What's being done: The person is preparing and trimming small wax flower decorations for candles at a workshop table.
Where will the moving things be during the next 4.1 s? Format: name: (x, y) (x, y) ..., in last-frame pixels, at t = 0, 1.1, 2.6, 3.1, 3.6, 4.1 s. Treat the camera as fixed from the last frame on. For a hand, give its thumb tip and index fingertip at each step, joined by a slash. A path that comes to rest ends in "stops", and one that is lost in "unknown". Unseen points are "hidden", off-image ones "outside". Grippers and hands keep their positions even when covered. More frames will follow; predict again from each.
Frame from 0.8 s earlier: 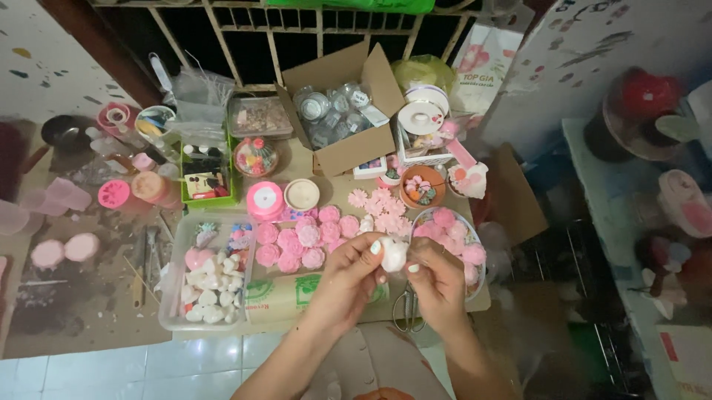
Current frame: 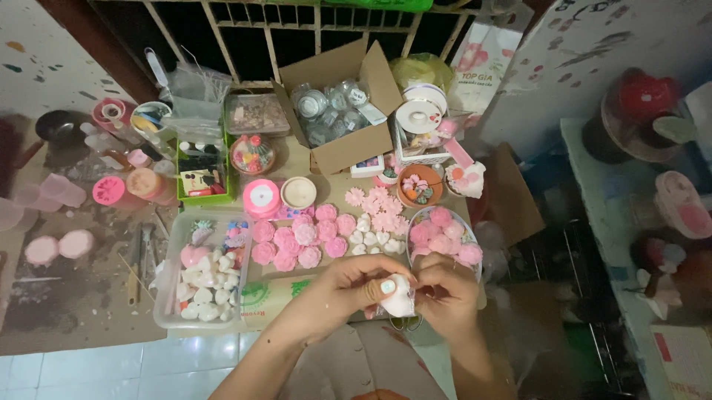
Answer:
white wax decoration: (399, 297) (403, 307) (393, 285) (395, 285) (393, 262) (388, 264)
left hand: (394, 286)/(409, 286) (400, 286)/(416, 292) (394, 295)/(397, 269) (394, 300)/(406, 269) (396, 275)/(381, 232) (391, 276)/(388, 255)
right hand: (402, 293)/(415, 285) (406, 302)/(418, 283) (402, 276)/(395, 270) (422, 283)/(419, 260) (411, 282)/(407, 265) (409, 256)/(412, 249)

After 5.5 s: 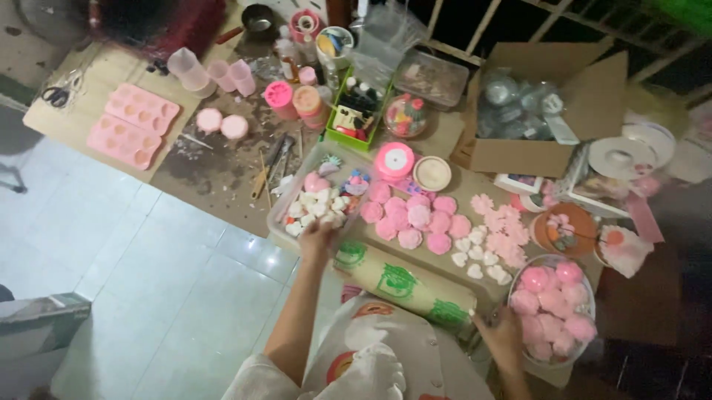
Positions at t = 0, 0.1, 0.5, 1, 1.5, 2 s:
plastic wrap roll with green print: (403, 286) (403, 286) (402, 275) (400, 275) (408, 268) (401, 264)
left hand: (330, 223)/(328, 216) (306, 223)/(301, 213) (296, 221)/(290, 210) (341, 261)/(330, 244) (349, 263)/(345, 238) (350, 265)/(342, 238)
right hand: (474, 317)/(497, 307) (467, 319)/(478, 313) (467, 303)/(467, 309) (454, 318)/(454, 306) (458, 321)/(460, 311) (376, 269)/(376, 249)

